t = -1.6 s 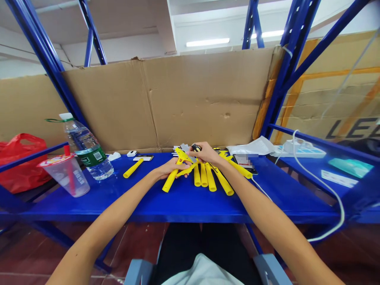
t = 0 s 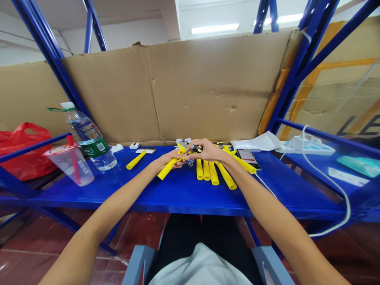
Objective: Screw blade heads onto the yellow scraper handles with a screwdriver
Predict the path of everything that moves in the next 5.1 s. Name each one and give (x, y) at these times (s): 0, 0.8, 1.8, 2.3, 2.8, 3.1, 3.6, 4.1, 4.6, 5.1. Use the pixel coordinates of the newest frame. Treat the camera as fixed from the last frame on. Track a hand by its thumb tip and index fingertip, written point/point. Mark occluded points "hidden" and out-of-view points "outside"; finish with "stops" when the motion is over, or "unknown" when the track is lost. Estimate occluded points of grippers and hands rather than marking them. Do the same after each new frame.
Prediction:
yellow scraper handle: (170, 165) (172, 164) (172, 163) (174, 163) (176, 162) (176, 159) (177, 158) (176, 158) (173, 156) (172, 155)
black and yellow screwdriver: (197, 148) (210, 134) (196, 146) (195, 145) (198, 142) (200, 140) (203, 138) (202, 139) (198, 143) (195, 159)
metal scraper blade: (185, 151) (187, 152) (181, 141) (181, 140) (182, 138) (183, 136) (185, 137) (184, 137) (178, 134) (176, 133)
yellow blade clamp plate: hidden (189, 134) (183, 146) (183, 145) (183, 142) (183, 140) (183, 141) (183, 141) (177, 137) (174, 136)
left hand: (187, 157)/(185, 155) (190, 148)/(185, 164) (188, 149)/(186, 154) (187, 146)/(188, 151) (190, 144)/(189, 152) (191, 147)/(186, 152) (189, 145)/(185, 152) (189, 146)/(184, 152) (183, 140)/(179, 144) (180, 138)/(177, 143)
right hand: (185, 159)/(186, 155) (194, 132)/(197, 132) (185, 148)/(185, 147) (187, 145)/(184, 144) (188, 142)/(187, 142) (187, 140)/(189, 141) (191, 137)/(192, 138) (188, 139)/(191, 139) (192, 143)/(190, 142) (194, 165)/(193, 164)

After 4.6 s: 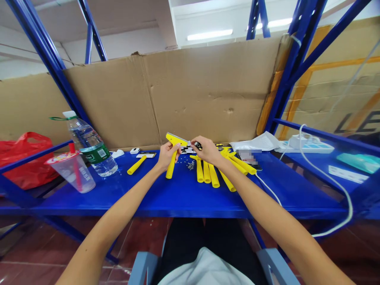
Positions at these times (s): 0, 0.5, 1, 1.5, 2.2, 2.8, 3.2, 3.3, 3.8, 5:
yellow scraper handle: (173, 159) (172, 158) (173, 159) (174, 162) (176, 167) stops
black and yellow screwdriver: (198, 146) (195, 162) (193, 164) (193, 151) (197, 151) (198, 150) (198, 150) (197, 150) (197, 148) (195, 150)
yellow blade clamp plate: (176, 141) (174, 140) (177, 142) (179, 145) (185, 152) (186, 152) (187, 152) (186, 152) (182, 148) (185, 152)
left hand: (182, 143)/(179, 148) (179, 142)/(176, 147) (181, 145)/(179, 149) (184, 148)/(181, 153) (190, 155)/(187, 160) (191, 155)/(187, 161) (191, 154)/(188, 160) (191, 154)/(188, 160) (184, 149)/(184, 155) (189, 154)/(186, 160)
right hand: (191, 146)/(190, 145) (194, 167)/(193, 167) (194, 169)/(193, 167) (188, 154)/(188, 153) (191, 155)/(192, 156) (188, 157)/(193, 156) (187, 159)/(193, 154) (187, 159)/(192, 154) (189, 151)/(193, 151) (190, 153)/(189, 153)

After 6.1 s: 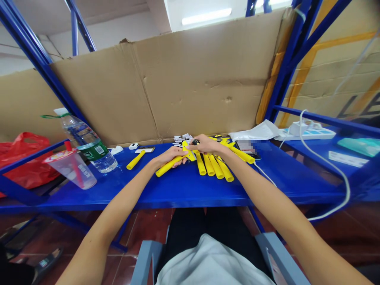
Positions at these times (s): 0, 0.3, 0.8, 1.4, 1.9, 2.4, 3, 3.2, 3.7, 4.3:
yellow scraper handle: (173, 163) (174, 161) (183, 151) (184, 147) (183, 147) (183, 146) (175, 136) (167, 143) (159, 161) (159, 166)
black and yellow screwdriver: (195, 142) (197, 140) (199, 136) (200, 135) (199, 136) (200, 135) (199, 135) (195, 143) (191, 157) (190, 158)
metal scraper blade: hidden hidden hidden hidden hidden hidden (182, 128) (175, 129) (154, 132) (156, 136)
yellow blade clamp plate: (188, 151) (190, 148) (192, 144) (192, 142) (190, 142) (190, 142) (180, 132) (173, 124) (155, 138) (156, 141)
left hand: (190, 153)/(184, 162) (190, 154)/(189, 147) (188, 152)/(194, 144) (185, 151)/(194, 147) (184, 151)/(194, 148) (183, 151)/(193, 148) (177, 141)/(183, 138) (174, 135)/(174, 127) (155, 147)/(148, 137) (154, 149)/(153, 141)
right hand: (183, 150)/(191, 149) (185, 146)/(193, 146) (190, 141)/(194, 141) (191, 139)/(193, 138) (190, 139)/(192, 138) (190, 139)/(192, 138) (193, 135)/(192, 137) (192, 145)/(191, 145) (191, 162)/(188, 163) (192, 164)/(187, 165)

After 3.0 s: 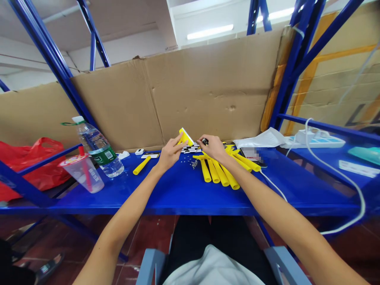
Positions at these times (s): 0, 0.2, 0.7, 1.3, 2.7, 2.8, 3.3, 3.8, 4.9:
yellow scraper handle: (181, 142) (173, 149) (166, 167) (166, 172) (176, 155) (176, 155) (176, 156) (178, 159) (179, 159)
black and yellow screwdriver: (204, 142) (200, 150) (196, 163) (195, 164) (195, 163) (196, 161) (200, 143) (201, 144) (203, 142)
metal scraper blade: (188, 135) (181, 136) (161, 139) (163, 142) (184, 137) (183, 136) (184, 136) (186, 137) (188, 137)
yellow blade clamp plate: (186, 139) (180, 132) (162, 144) (164, 148) (183, 140) (182, 139) (184, 140) (186, 141) (187, 141)
left hand: (183, 147)/(188, 144) (180, 142)/(180, 134) (162, 153)/(156, 144) (162, 155)/(161, 147) (181, 146)/(178, 137) (180, 146)/(177, 137) (182, 146)/(179, 137) (185, 148)/(183, 138) (185, 148)/(184, 138)
right hand: (198, 142)/(198, 143) (198, 152)/(196, 152) (196, 168)/(193, 169) (197, 170)/(192, 171) (195, 167)/(196, 167) (194, 165)/(194, 165) (194, 144)/(192, 145) (193, 144)/(192, 145) (192, 144)/(196, 144)

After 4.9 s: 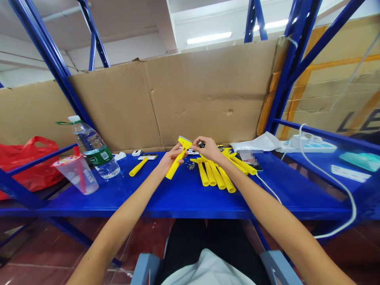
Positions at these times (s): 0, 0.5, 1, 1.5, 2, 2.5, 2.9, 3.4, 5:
yellow scraper handle: (177, 161) (176, 162) (174, 157) (172, 155) (173, 156) (172, 156) (173, 156) (171, 155) (169, 157)
black and yellow screwdriver: (201, 144) (203, 142) (204, 137) (203, 135) (206, 133) (206, 133) (206, 133) (204, 133) (199, 137)
metal scraper blade: (186, 139) (187, 141) (181, 137) (176, 136) (178, 136) (177, 135) (179, 136) (176, 134) (175, 138)
yellow blade clamp plate: (185, 143) (186, 145) (180, 140) (175, 139) (177, 139) (177, 139) (178, 140) (175, 137) (175, 141)
left hand: (183, 150)/(182, 140) (182, 153)/(182, 141) (178, 147)/(176, 136) (175, 145)/(172, 137) (176, 146)/(174, 136) (176, 146)/(174, 136) (177, 146)/(175, 137) (174, 144)/(171, 134) (177, 144)/(172, 142)
right hand: (190, 146)/(194, 147) (189, 149)/(196, 145) (197, 139)/(198, 134) (196, 135)/(205, 131) (201, 130)/(211, 128) (201, 130)/(211, 128) (202, 129)/(211, 128) (199, 133)/(205, 129) (195, 139)/(199, 132)

